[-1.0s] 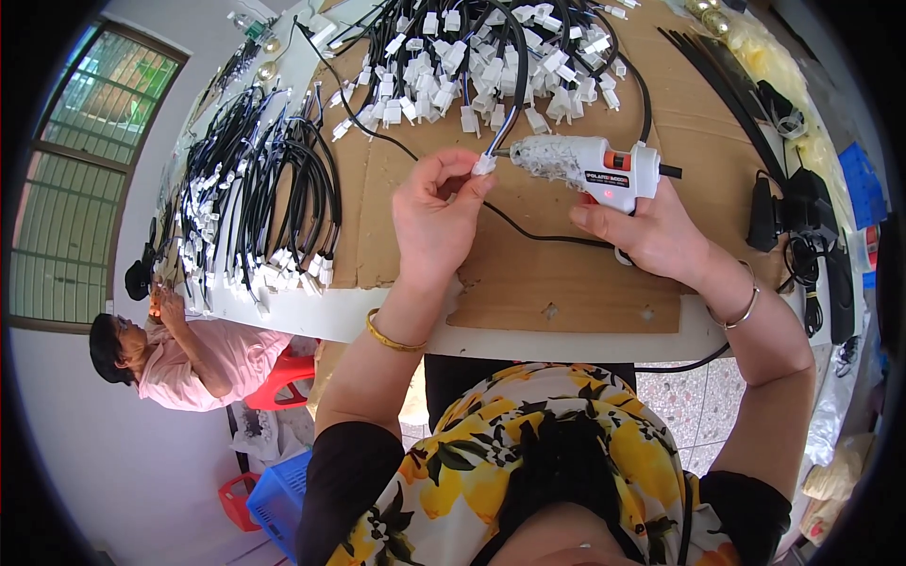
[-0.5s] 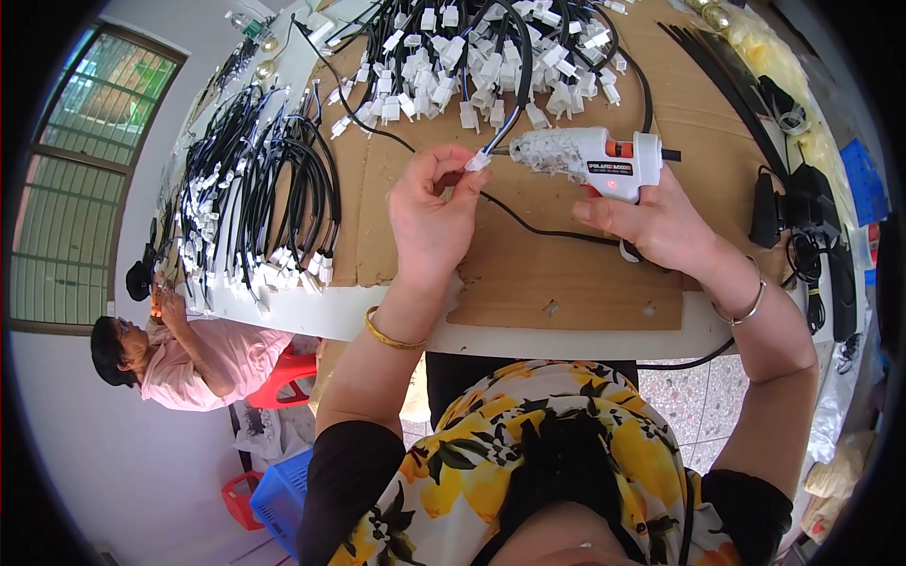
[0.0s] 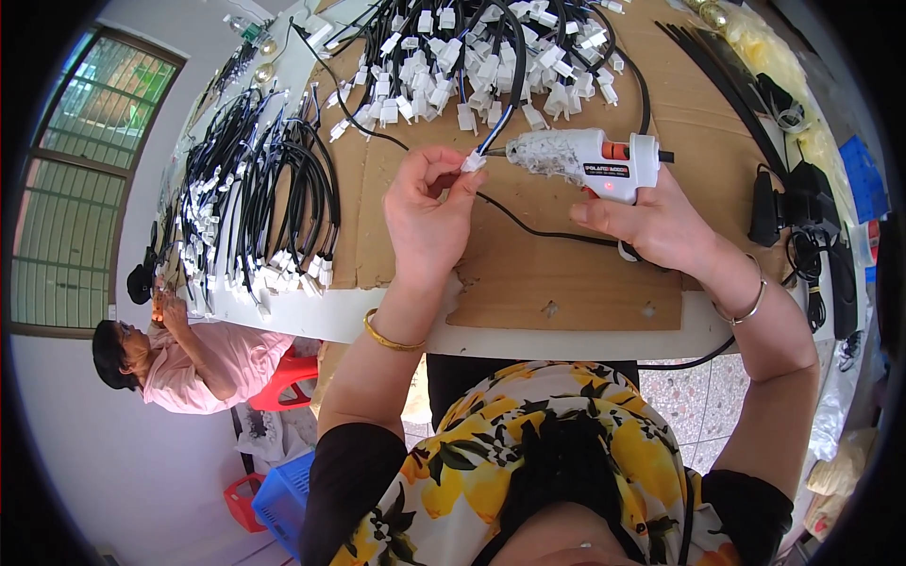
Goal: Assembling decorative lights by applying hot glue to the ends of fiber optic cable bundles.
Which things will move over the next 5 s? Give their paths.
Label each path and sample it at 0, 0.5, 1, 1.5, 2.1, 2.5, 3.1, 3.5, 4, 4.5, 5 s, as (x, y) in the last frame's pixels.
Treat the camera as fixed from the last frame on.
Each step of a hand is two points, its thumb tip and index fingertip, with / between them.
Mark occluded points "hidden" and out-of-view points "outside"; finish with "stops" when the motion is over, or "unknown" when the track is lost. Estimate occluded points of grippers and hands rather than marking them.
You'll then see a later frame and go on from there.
white hot glue gun: (592, 158) (592, 159) (592, 160) (589, 161) (591, 161) (587, 165) (585, 167) (584, 165) (609, 141) (605, 75) (605, 94)
black cable with white connector: (520, 59) (518, 60) (521, 62) (522, 62) (522, 62) (525, 64) (524, 65) (522, 63) (526, 51) (502, 20) (513, 24)
left hand: (477, 173)/(458, 159) (476, 174)/(453, 165) (478, 174)/(451, 164) (477, 175)/(452, 167) (479, 177)/(451, 167) (476, 181)/(456, 171) (476, 183)/(455, 173) (476, 181)/(455, 170) (485, 158)/(459, 145) (484, 113)/(454, 103) (493, 119)/(457, 111)
right hand: (576, 217)/(587, 190) (584, 219)/(584, 185) (583, 219)/(584, 186) (580, 221)/(585, 196) (582, 219)/(582, 188) (576, 222)/(583, 196) (574, 223)/(578, 198) (573, 221)/(568, 186) (590, 207)/(592, 173) (596, 127)/(611, 149) (591, 144)/(593, 141)

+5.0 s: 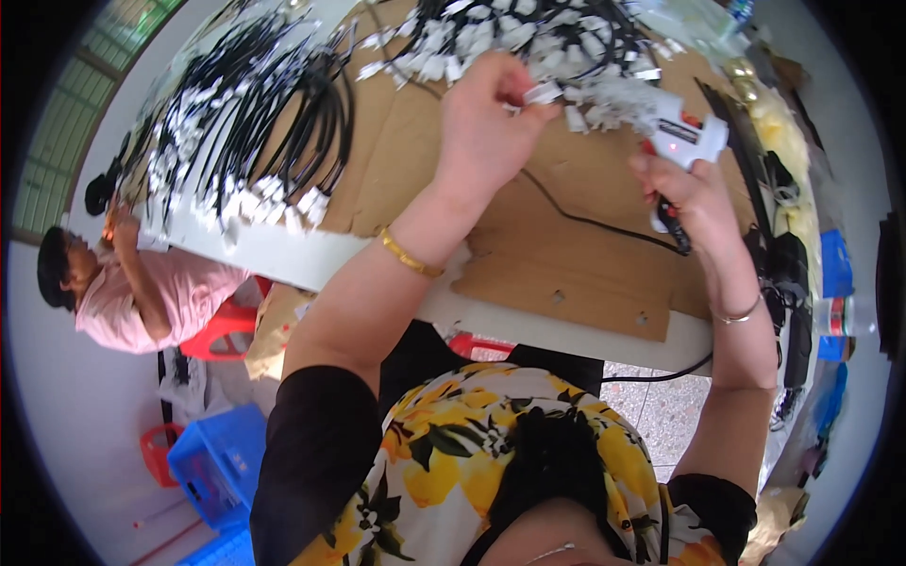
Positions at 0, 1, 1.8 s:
white hot glue gun: (665, 123) (659, 129) (648, 131)
left hand: (554, 107)/(526, 86) (535, 111)/(521, 91) (525, 109)/(508, 87)
right hand: (641, 159)/(638, 158) (637, 166)/(641, 151) (626, 173)/(640, 160)

